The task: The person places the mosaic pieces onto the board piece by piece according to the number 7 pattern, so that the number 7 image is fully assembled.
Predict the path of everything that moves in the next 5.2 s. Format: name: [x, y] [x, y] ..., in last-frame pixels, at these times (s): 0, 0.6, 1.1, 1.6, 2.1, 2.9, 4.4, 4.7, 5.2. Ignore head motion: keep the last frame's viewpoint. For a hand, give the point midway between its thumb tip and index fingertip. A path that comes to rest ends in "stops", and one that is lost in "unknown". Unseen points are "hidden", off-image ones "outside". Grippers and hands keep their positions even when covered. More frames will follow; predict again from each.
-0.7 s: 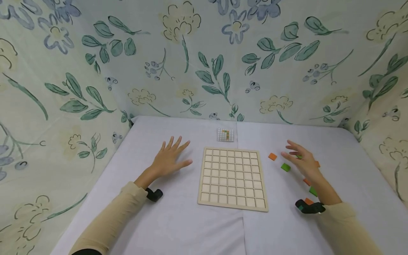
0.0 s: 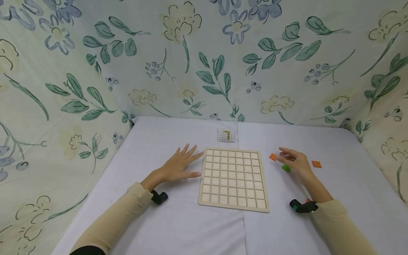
orange square tile: [273, 157] [273, 156] [273, 157] [274, 154] [269, 149] [250, 149] [226, 158] stops
left hand: [204, 162] [208, 169] [208, 172] unknown
right hand: [282, 153] [280, 157] [280, 159] [281, 156] [275, 150] [255, 149] [230, 158] stops

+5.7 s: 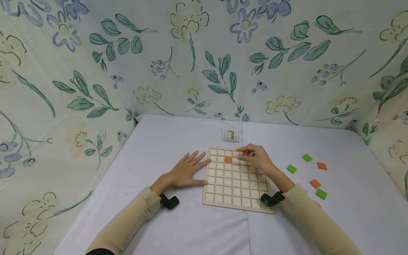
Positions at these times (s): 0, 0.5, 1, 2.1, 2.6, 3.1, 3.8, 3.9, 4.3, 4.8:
green square tile: [291, 169] [291, 169] [291, 169] [292, 169] [291, 168] [287, 162] [267, 156] [263, 155] [251, 156] [239, 158]
right hand: [241, 154] [268, 149] [288, 156] [297, 171] [297, 170] [293, 164] [272, 157] [268, 157] [255, 157] [244, 159]

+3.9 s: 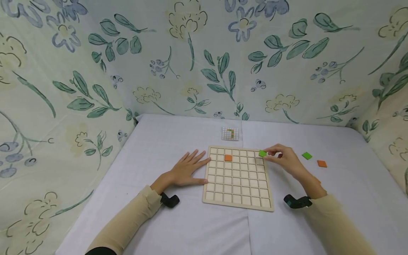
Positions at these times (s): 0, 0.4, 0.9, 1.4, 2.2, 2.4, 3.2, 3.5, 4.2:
green square tile: [263, 154] [250, 154] [239, 156] [236, 158] stops
right hand: [268, 155] [255, 155] [244, 157] [241, 159] [241, 159] [241, 159] [252, 151] [268, 146] [304, 147]

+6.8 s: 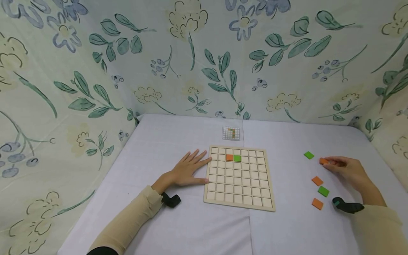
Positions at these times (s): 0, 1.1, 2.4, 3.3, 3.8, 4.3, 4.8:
orange square tile: [324, 161] [302, 151] [255, 153] [245, 158] stops
right hand: [330, 162] [308, 154] [260, 155] [250, 160] [249, 160] [251, 159] [270, 150]

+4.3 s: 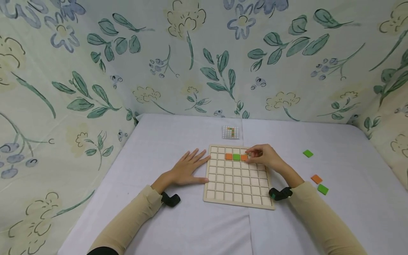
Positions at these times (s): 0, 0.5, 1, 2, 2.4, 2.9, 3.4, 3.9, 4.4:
green square tile: [308, 154] [308, 154] [308, 154] [308, 154] [307, 153] [308, 153] [309, 150] [300, 148] [288, 149]
right hand: [250, 158] [269, 149] [293, 147] [313, 151] [314, 154] [315, 155] [314, 152] [305, 150] [293, 150]

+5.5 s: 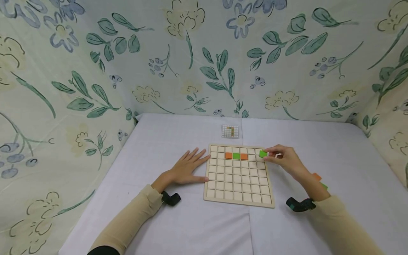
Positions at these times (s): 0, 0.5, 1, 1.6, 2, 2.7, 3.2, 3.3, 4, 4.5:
green square tile: [263, 154] [254, 158] [248, 161] [246, 163] stops
right hand: [268, 156] [258, 159] [252, 162] [250, 164] [250, 164] [250, 164] [249, 163] [251, 162] [279, 156] [305, 164]

